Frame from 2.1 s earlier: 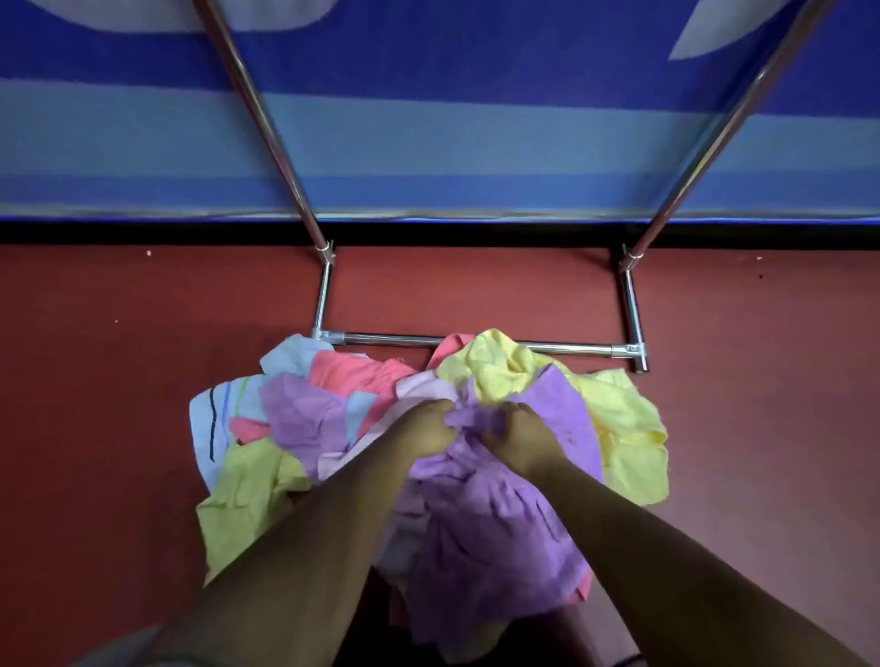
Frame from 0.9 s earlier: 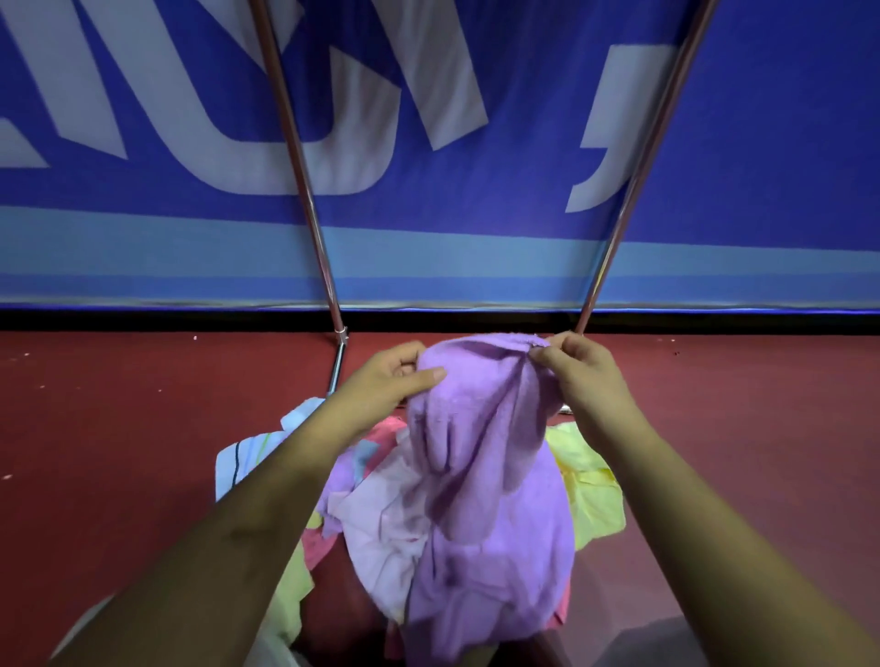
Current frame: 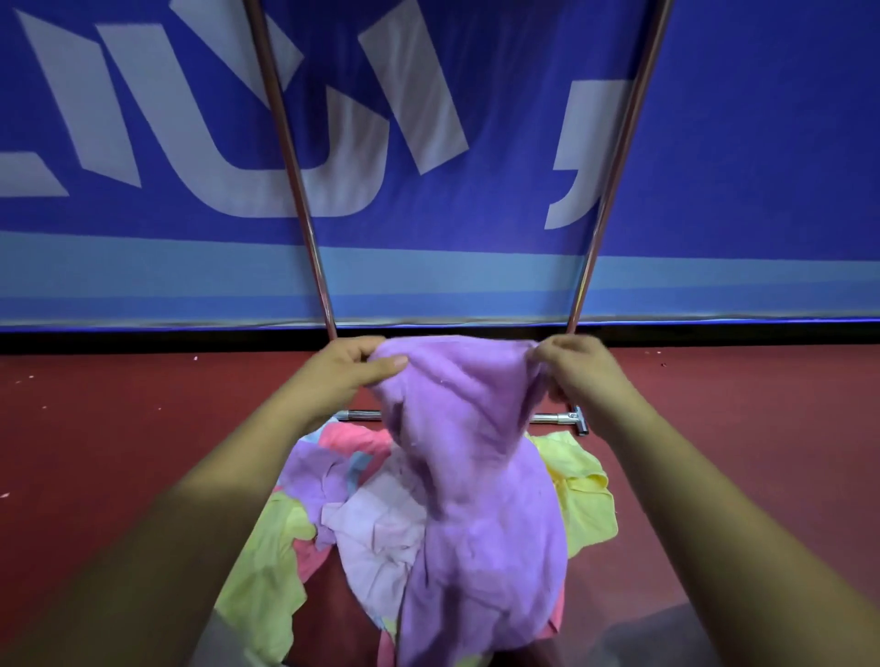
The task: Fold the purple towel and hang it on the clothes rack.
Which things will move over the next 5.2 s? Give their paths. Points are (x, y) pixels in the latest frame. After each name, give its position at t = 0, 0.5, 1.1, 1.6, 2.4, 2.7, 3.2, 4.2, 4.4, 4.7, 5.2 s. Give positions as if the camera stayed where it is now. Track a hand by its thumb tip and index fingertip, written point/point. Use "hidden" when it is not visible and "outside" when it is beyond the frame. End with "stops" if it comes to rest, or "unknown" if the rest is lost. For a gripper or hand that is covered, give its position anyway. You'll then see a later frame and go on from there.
purple towel: (461, 413) (424, 460) (422, 429) (433, 447) (454, 409) (473, 397) (492, 376) (417, 374) (392, 380) (400, 361) (455, 251)
left hand: (410, 362)/(410, 368) (438, 416)/(436, 400) (434, 361)/(434, 338) (442, 376)/(445, 366) (393, 424)/(359, 430) (370, 330)/(362, 344) (470, 185)/(498, 144) (388, 180)/(288, 137) (368, 150)/(311, 106) (284, 140)/(275, 152) outside
right hand: (534, 360)/(537, 369) (472, 352)/(500, 372) (452, 383)/(455, 387) (451, 365)/(455, 381) (551, 248)/(546, 258) (648, 154)/(639, 164) (592, 102)/(592, 82) (501, 3)/(492, 59) outside/(492, 12) outside/(540, 31) outside

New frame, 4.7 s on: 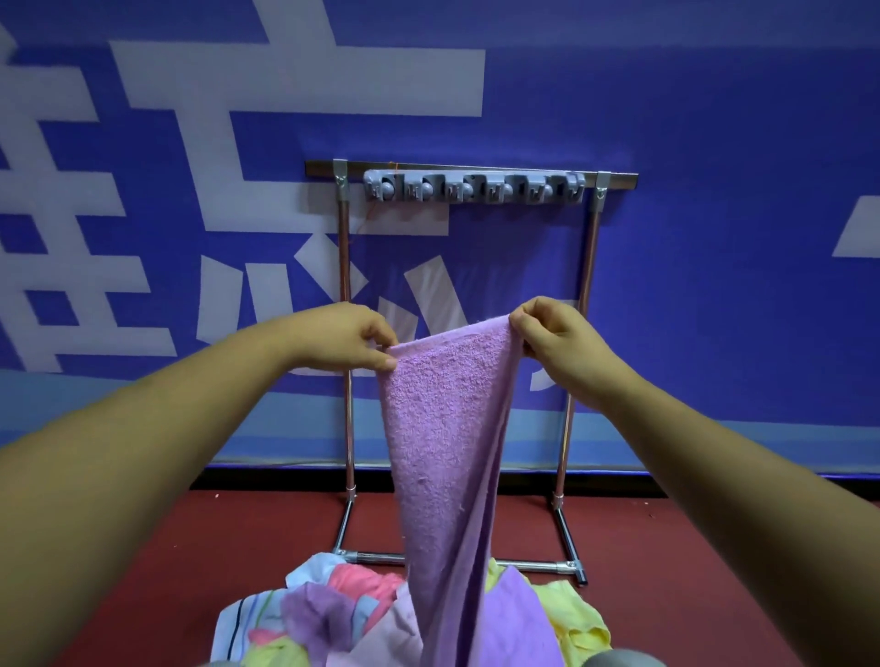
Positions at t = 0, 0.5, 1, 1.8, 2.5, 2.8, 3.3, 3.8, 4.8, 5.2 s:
purple towel: (445, 468) (475, 413) (463, 420) (469, 438) (448, 450) (451, 444) (449, 430) (448, 444) (449, 428) (480, 446)
left hand: (401, 363)/(395, 367) (432, 264)/(428, 266) (424, 281)/(427, 280) (477, 312)/(469, 309) (470, 303)/(463, 310) (452, 296)/(443, 289) (459, 271)/(454, 269) (417, 276)/(446, 323) (435, 308)/(440, 298) (466, 367)/(473, 365)
right hand: (513, 311)/(507, 327) (532, 252)/(533, 260) (538, 265)/(534, 261) (509, 285)/(506, 287) (475, 291)/(466, 290) (487, 287)/(478, 287) (456, 339)/(446, 336) (466, 304)/(464, 306) (464, 360)/(453, 361) (484, 319)/(481, 323)

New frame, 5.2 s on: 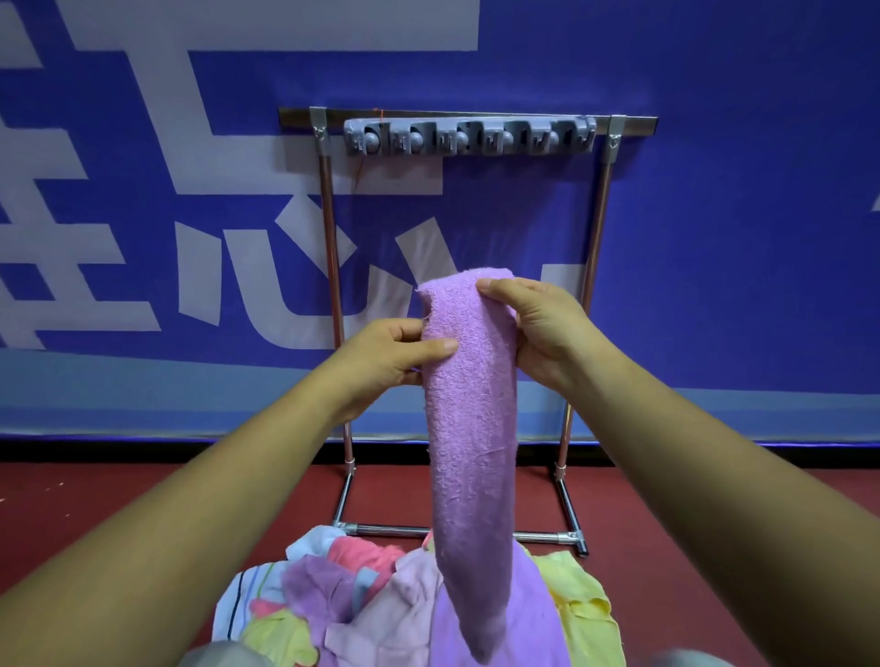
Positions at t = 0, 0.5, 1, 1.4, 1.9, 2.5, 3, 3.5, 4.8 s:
purple towel: (470, 433) (437, 437) (478, 435) (441, 445) (452, 425) (362, 359) (344, 242) (332, 203) (344, 213)
left hand: (454, 344)/(463, 342) (434, 309)/(447, 302) (447, 348)/(456, 344) (437, 329)/(451, 324) (427, 333)/(441, 324) (370, 256)/(400, 251) (336, 191)/(354, 194) (329, 135)/(332, 126) (334, 129)/(352, 140)
right hand: (475, 287)/(472, 292) (466, 343)/(453, 345) (476, 305)/(472, 313) (470, 340)/(458, 338) (468, 325)/(474, 346) (398, 255)/(373, 268) (370, 194)/(381, 201) (361, 119)/(382, 129) (359, 126)/(351, 156)

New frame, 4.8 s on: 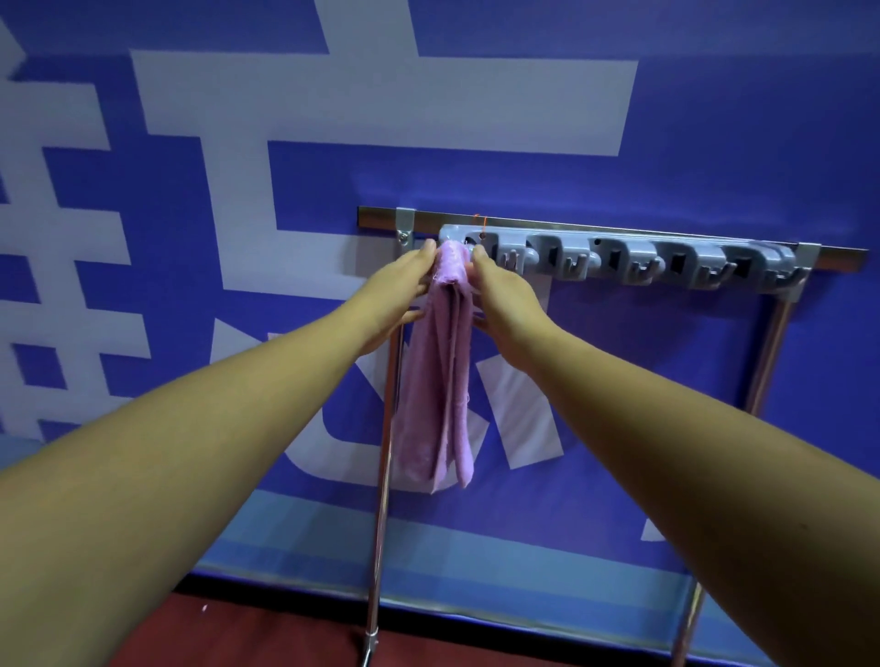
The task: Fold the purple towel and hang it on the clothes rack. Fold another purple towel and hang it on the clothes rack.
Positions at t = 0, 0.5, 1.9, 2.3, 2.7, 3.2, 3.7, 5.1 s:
purple towel: (437, 364) (456, 515) stops
left hand: (433, 242)/(450, 254) (428, 490)/(415, 492) outside outside outside outside outside outside
right hand: (469, 242)/(445, 273) (491, 499)/(499, 511) outside outside outside outside outside outside

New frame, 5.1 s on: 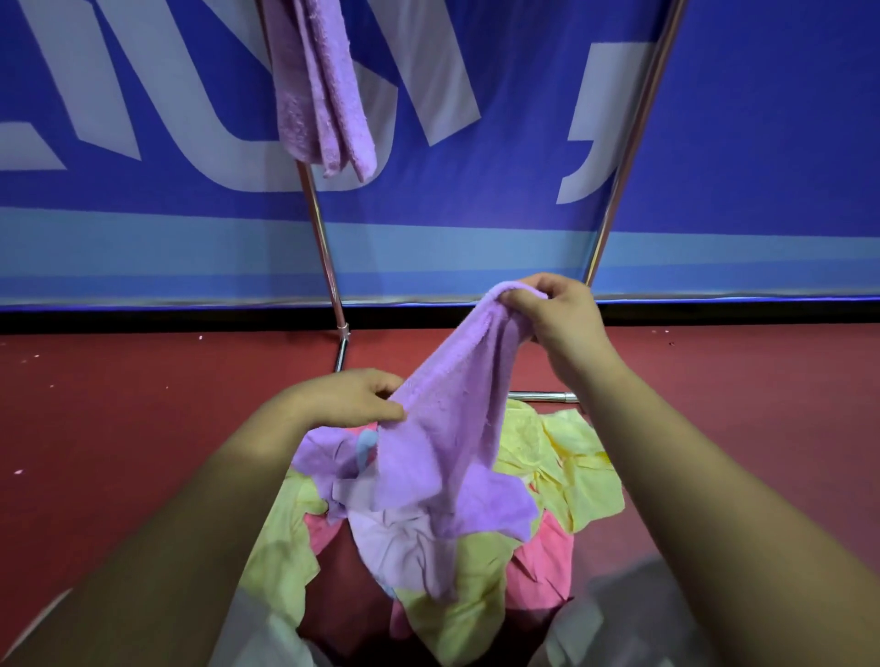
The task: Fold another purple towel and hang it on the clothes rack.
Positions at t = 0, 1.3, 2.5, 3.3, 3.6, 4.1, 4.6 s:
purple towel: (454, 419) (447, 431) (455, 379) (419, 231) (450, 230) (497, 218) (419, 282)
left hand: (402, 418)/(395, 420) (422, 337)/(412, 354) (377, 246)/(383, 239) outside outside outside outside
right hand: (507, 298)/(507, 305) (484, 333)/(466, 330) (523, 239)/(515, 236) outside outside outside outside

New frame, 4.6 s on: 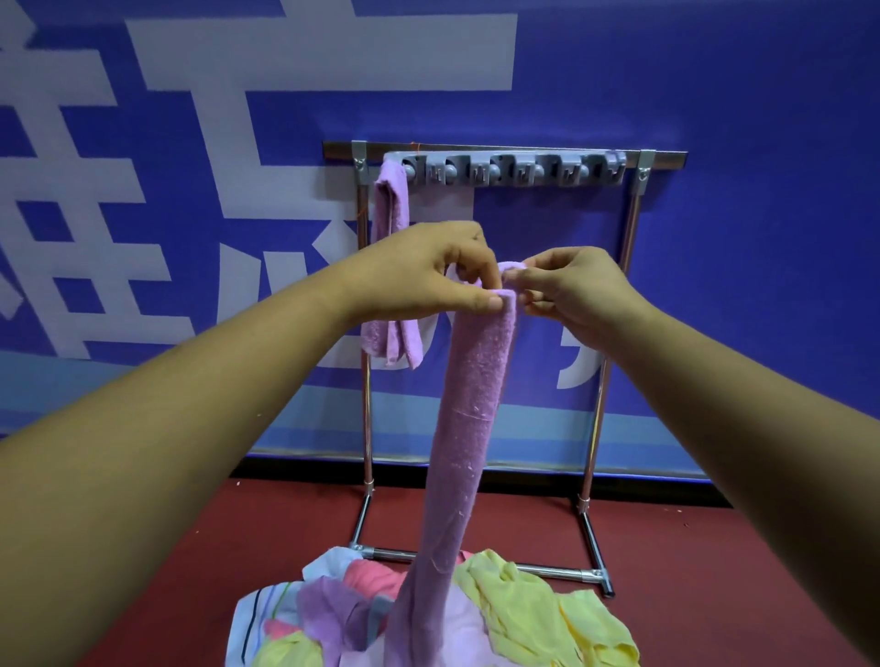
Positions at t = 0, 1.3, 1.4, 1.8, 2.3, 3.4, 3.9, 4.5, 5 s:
purple towel: (458, 454) (460, 443) (455, 437) (452, 432) (447, 448) (447, 475) (491, 463) (461, 506) (508, 470)
left hand: (505, 301)/(497, 301) (459, 298)/(446, 288) (463, 291)/(454, 254) (468, 242)/(451, 251) (440, 258)/(435, 262) (436, 322)/(440, 318) (468, 415)/(476, 409) (458, 356)/(469, 355) (474, 382)/(485, 377)
right hand: (504, 280)/(513, 279) (506, 282)/(496, 285) (510, 272)/(500, 272) (489, 273)/(488, 276) (465, 347)/(469, 358) (465, 407)/(463, 411) (492, 332)/(482, 345) (491, 375)/(485, 382) (509, 352)/(512, 363)

